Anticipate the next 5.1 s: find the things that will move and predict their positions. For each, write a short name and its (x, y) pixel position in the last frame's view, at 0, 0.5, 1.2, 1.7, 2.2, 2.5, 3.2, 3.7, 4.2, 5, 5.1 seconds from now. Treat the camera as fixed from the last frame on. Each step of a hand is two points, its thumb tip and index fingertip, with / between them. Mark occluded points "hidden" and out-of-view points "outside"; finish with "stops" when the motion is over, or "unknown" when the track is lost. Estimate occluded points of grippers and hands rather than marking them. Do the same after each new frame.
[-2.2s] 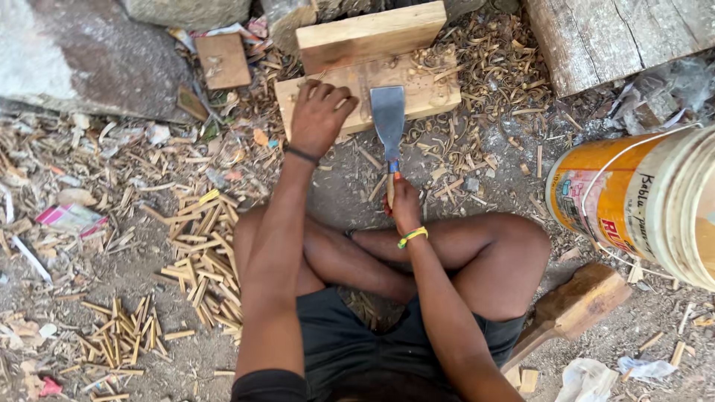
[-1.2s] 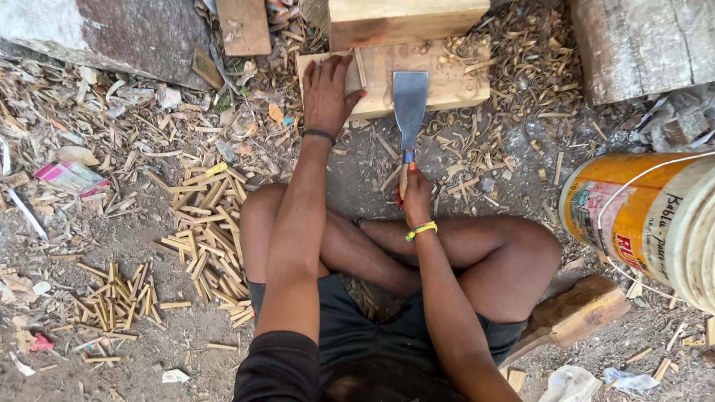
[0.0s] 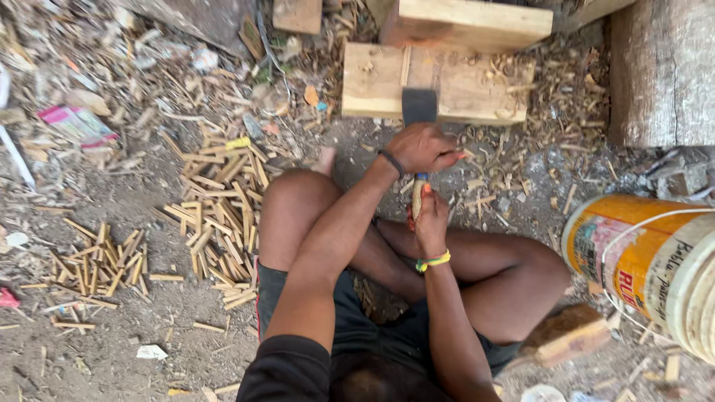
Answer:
wide-blade chisel with wooden handle: (420, 154) (417, 153) (408, 150) (415, 125) (500, 153) (521, 208) (492, 224) (474, 213) (467, 191) (446, 164) (445, 164)
left hand: (460, 159)/(441, 158) (457, 156)/(440, 152) (451, 140)/(441, 141) (459, 113)/(439, 119) (412, 210)/(403, 206) (436, 304)/(425, 295) (411, 345)/(400, 335) (415, 325)/(406, 313) (420, 188)/(417, 191) (404, 94)/(411, 76) (404, 93)/(411, 76)
right hand: (429, 186)/(415, 200) (428, 185)/(412, 199) (414, 188)/(399, 199) (418, 160)/(402, 177) (496, 185)/(466, 191) (495, 233)/(481, 237) (453, 256)/(454, 257) (434, 250)/(439, 251) (436, 226)/(439, 226) (419, 199)/(424, 206) (418, 200)/(422, 205)

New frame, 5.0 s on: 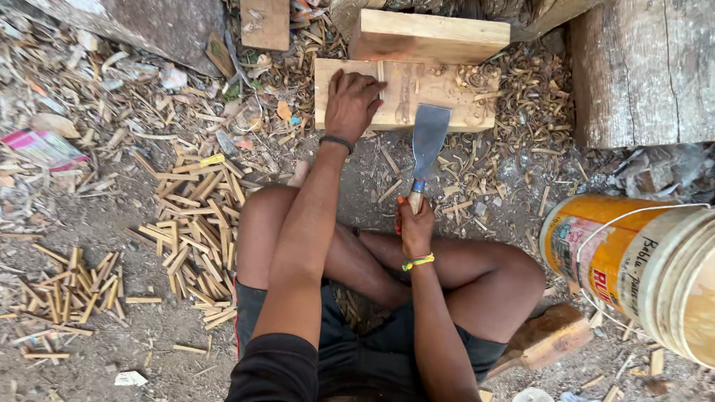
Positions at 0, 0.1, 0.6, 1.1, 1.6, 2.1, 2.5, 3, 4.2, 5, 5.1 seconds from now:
wide-blade chisel with wooden handle: (423, 165) (422, 165) (417, 165) (400, 159) (399, 158) (400, 158) (396, 160) (391, 156) (398, 130) (430, 180) (424, 180)
left hand: (379, 104)/(384, 87) (380, 103)/(384, 87) (398, 112)/(378, 64) (439, 159)/(423, 155) (438, 156)/(423, 153) (439, 152)/(422, 153) (435, 146)/(417, 149) (429, 145)/(418, 148) (438, 117)/(419, 120) (387, 122)/(382, 96) (390, 122)/(387, 99)
right hand: (401, 199)/(406, 205) (399, 199)/(404, 204) (418, 195)/(405, 204) (412, 194)/(398, 205) (413, 194)/(398, 205) (415, 196)/(398, 204) (408, 194)/(393, 208) (401, 190)/(386, 203) (401, 154)/(384, 174) (432, 205)/(418, 219) (424, 207)/(414, 222)

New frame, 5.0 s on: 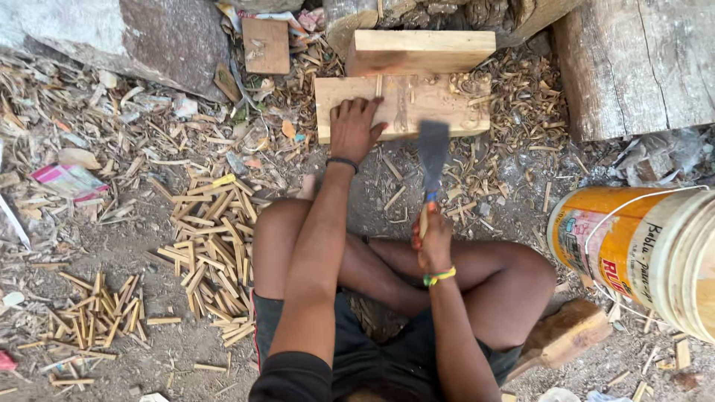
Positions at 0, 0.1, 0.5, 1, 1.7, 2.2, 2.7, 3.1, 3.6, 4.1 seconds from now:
wide-blade chisel with wooden handle: (431, 179) (425, 179) (421, 172) (422, 170) (406, 166) (402, 166) (403, 151) (405, 141) (431, 151) (413, 163)
left hand: (385, 124)/(379, 99) (388, 123)/(384, 101) (389, 119)/(390, 102) (396, 115)/(378, 77) (447, 161)/(430, 156) (441, 152)/(425, 152) (444, 139)/(425, 142) (447, 123)/(434, 128) (477, 163)/(460, 158) (451, 157)/(441, 153)
right hand: (435, 203)/(422, 218) (427, 206)/(418, 221) (424, 201)/(414, 214) (425, 200)/(416, 211) (423, 197)/(405, 210) (414, 197)/(401, 213) (410, 182)/(395, 201) (411, 166)/(397, 183) (445, 183)/(423, 197) (429, 191)/(416, 209)

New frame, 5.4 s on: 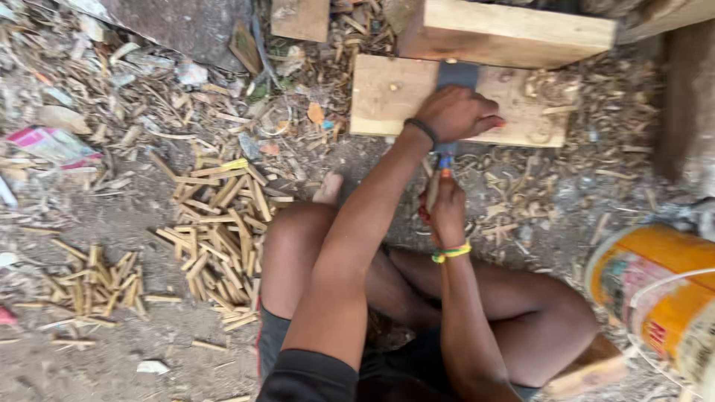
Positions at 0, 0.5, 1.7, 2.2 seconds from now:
wide-blade chisel with wooden handle: (449, 135) (489, 144) (467, 172) (459, 180)
left hand: (502, 122)/(483, 120) (492, 156)/(489, 139) (440, 102)/(445, 59) (507, 182)/(518, 129)
right hand: (448, 164)/(427, 182) (487, 180)/(457, 187) (459, 209)/(449, 216) (470, 215)/(445, 222)

